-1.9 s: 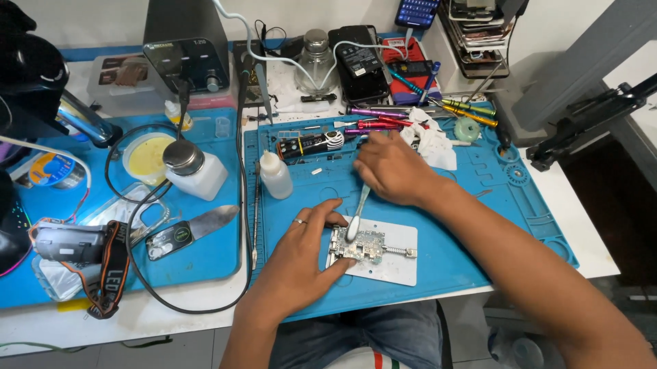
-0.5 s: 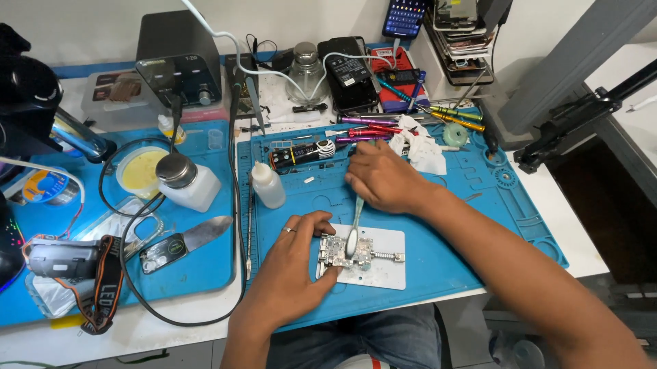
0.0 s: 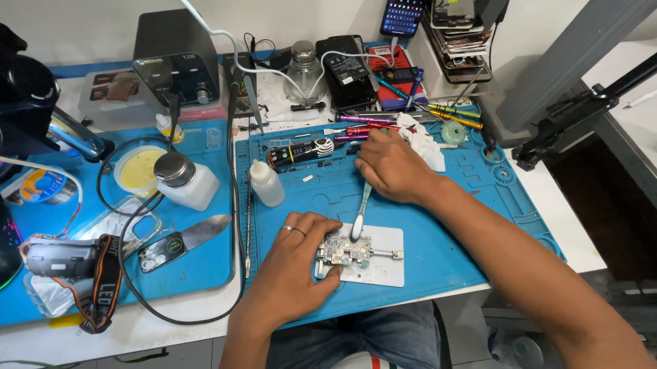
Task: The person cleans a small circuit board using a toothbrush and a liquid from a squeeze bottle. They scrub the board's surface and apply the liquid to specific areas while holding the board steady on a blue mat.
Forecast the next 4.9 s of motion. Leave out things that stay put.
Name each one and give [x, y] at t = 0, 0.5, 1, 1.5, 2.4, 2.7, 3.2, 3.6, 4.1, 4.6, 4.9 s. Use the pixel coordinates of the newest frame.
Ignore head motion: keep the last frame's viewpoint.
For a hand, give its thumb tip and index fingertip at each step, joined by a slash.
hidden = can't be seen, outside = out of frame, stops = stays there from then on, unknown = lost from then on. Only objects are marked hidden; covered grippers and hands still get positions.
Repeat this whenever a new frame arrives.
toothbrush: [362, 208] [360, 237] [369, 214] [362, 225] [350, 219] [348, 239] [350, 209] [349, 208] [340, 242] [343, 209] [339, 225]
left hand: [339, 271]/[342, 229] [349, 270]/[345, 237] [348, 271]/[345, 239] [348, 272]/[344, 239] [342, 272]/[343, 226] [338, 271]/[343, 222] [337, 270]/[342, 219] [335, 275]/[343, 220] [341, 278]/[340, 218] stops
right hand: [353, 169]/[364, 176] [343, 187]/[357, 191] [354, 173]/[368, 178] [347, 184]/[361, 189] [340, 178]/[354, 184] [336, 189]/[350, 192] [346, 170]/[359, 178] [343, 170]/[355, 176] [330, 190]/[347, 195] [339, 170]/[352, 178] [332, 181]/[346, 187]

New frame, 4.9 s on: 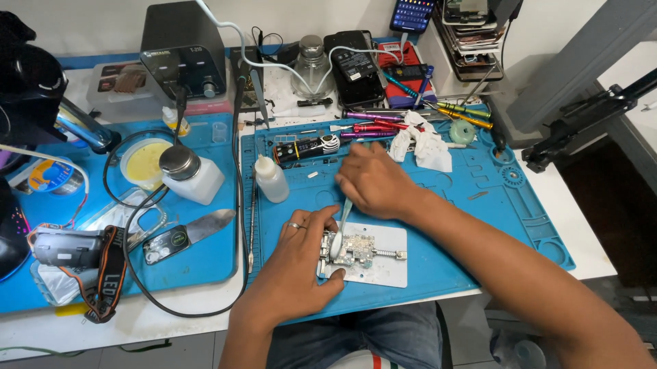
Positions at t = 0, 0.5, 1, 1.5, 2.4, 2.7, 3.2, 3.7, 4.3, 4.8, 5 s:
toothbrush: [343, 222] [350, 207] [344, 231] [353, 212] [353, 235] [361, 217] [361, 238] [373, 213] [366, 243] [363, 213] [358, 230]
right hand: [337, 178]/[351, 184] [346, 170]/[359, 176] [338, 182]/[352, 188] [348, 172]/[358, 178] [342, 187]/[359, 191] [351, 179]/[365, 184] [344, 191]/[360, 192] [359, 171]/[373, 177] [345, 195]/[360, 197] [353, 172]/[367, 178] [345, 183]/[359, 188]

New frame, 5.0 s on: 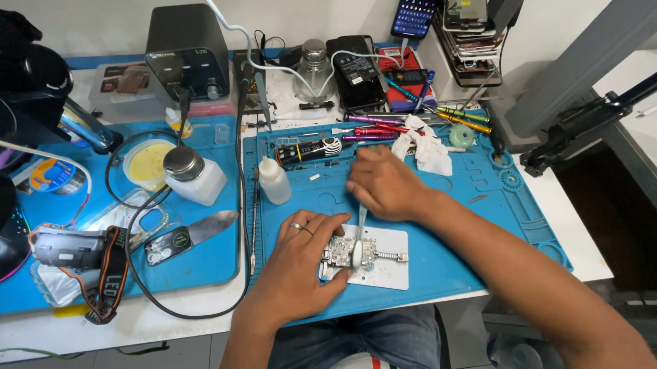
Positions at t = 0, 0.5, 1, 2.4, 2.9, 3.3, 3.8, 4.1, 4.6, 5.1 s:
toothbrush: [360, 231] [355, 223] [361, 207] [360, 233] [351, 217] [344, 239] [347, 214] [348, 213] [350, 246] [347, 226]
small translucent squeeze bottle with nozzle: [274, 181] [274, 181] [274, 181] [274, 181] [274, 181] [274, 181] [274, 181] [274, 181] [278, 183] [267, 225]
left hand: [349, 272]/[352, 218] [346, 272]/[351, 217] [347, 270]/[348, 214] [337, 280]/[339, 226] [331, 277]/[332, 238] [328, 273]/[331, 239] [327, 275]/[329, 238] [312, 267]/[307, 232] [277, 202]/[273, 156] [257, 238]/[282, 201]
right hand: [348, 184]/[362, 189] [346, 180]/[359, 185] [354, 168]/[365, 176] [343, 176]/[359, 185] [339, 180]/[354, 185] [328, 194]/[344, 197] [337, 176]/[350, 183] [339, 176]/[351, 181] [338, 194]/[348, 198] [340, 184]/[357, 190]

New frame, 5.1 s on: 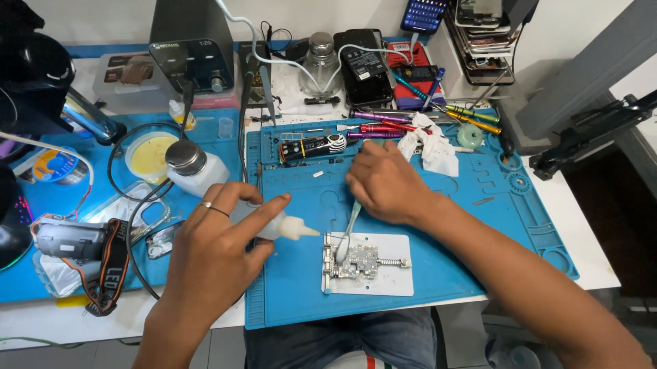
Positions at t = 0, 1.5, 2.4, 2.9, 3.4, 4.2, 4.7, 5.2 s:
toothbrush: [350, 225] [347, 231] [368, 214] [358, 228] [345, 244] [348, 220] [354, 215] [371, 232]
small translucent squeeze bottle with nozzle: [269, 222] [293, 233] [271, 239] [263, 242] [262, 249] [284, 247] [301, 244] [304, 245]
left hand: [259, 236]/[285, 199] [284, 226]/[315, 207] [257, 235]/[291, 214] [250, 244]/[282, 218] [251, 252]/[282, 221] [271, 243]/[304, 221] [288, 238]/[321, 218] [291, 240]/[324, 221]
right hand: [344, 183]/[361, 189] [340, 183]/[357, 188] [356, 174]/[371, 181] [343, 182]/[359, 187] [330, 194]/[344, 196] [339, 181]/[352, 185] [344, 176]/[361, 181] [352, 186]/[369, 188]

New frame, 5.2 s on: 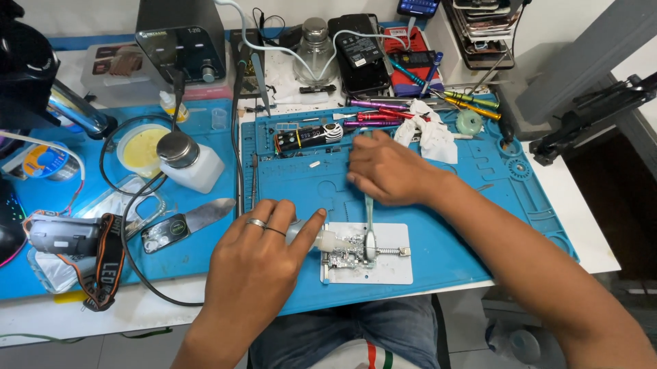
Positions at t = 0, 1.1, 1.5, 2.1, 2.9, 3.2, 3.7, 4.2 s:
toothbrush: [370, 221] [366, 237] [347, 214] [344, 210] [338, 231] [342, 230] [349, 202] [340, 224]
small translucent squeeze bottle with nozzle: [302, 236] [279, 231] [283, 200] [282, 192] stops
left hand: [289, 231]/[322, 211] [271, 240]/[291, 202] [297, 211]/[289, 175] [297, 207]/[282, 168] [335, 276]/[326, 219] [327, 266]/[325, 221] [326, 264]/[329, 224] [326, 264]/[329, 227]
right hand: [349, 176]/[367, 178] [344, 184]/[361, 186] [339, 171]/[353, 178] [339, 170]/[349, 175] [327, 182]/[344, 185] [330, 180]/[347, 183] [340, 166]/[353, 172] [333, 177]/[349, 181]

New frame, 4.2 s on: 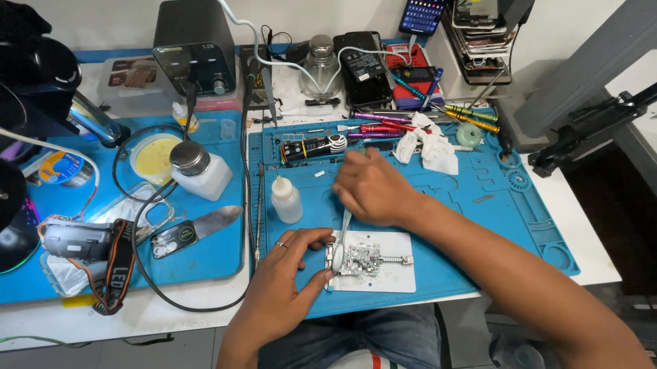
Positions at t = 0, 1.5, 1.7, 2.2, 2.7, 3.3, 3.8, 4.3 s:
toothbrush: [343, 234] [343, 245] [352, 213] [354, 250] [364, 225] [363, 218] [355, 255] [364, 222]
left hand: [330, 272]/[333, 236] [329, 273]/[333, 237] [330, 274]/[334, 239] [342, 285]/[340, 237] stops
right hand: [337, 187]/[352, 192] [335, 195]/[351, 197] [348, 175]/[361, 180] [339, 198]/[355, 201] [350, 185]/[362, 189] [353, 175]/[368, 180] [340, 198]/[358, 201] [352, 177]/[367, 181]

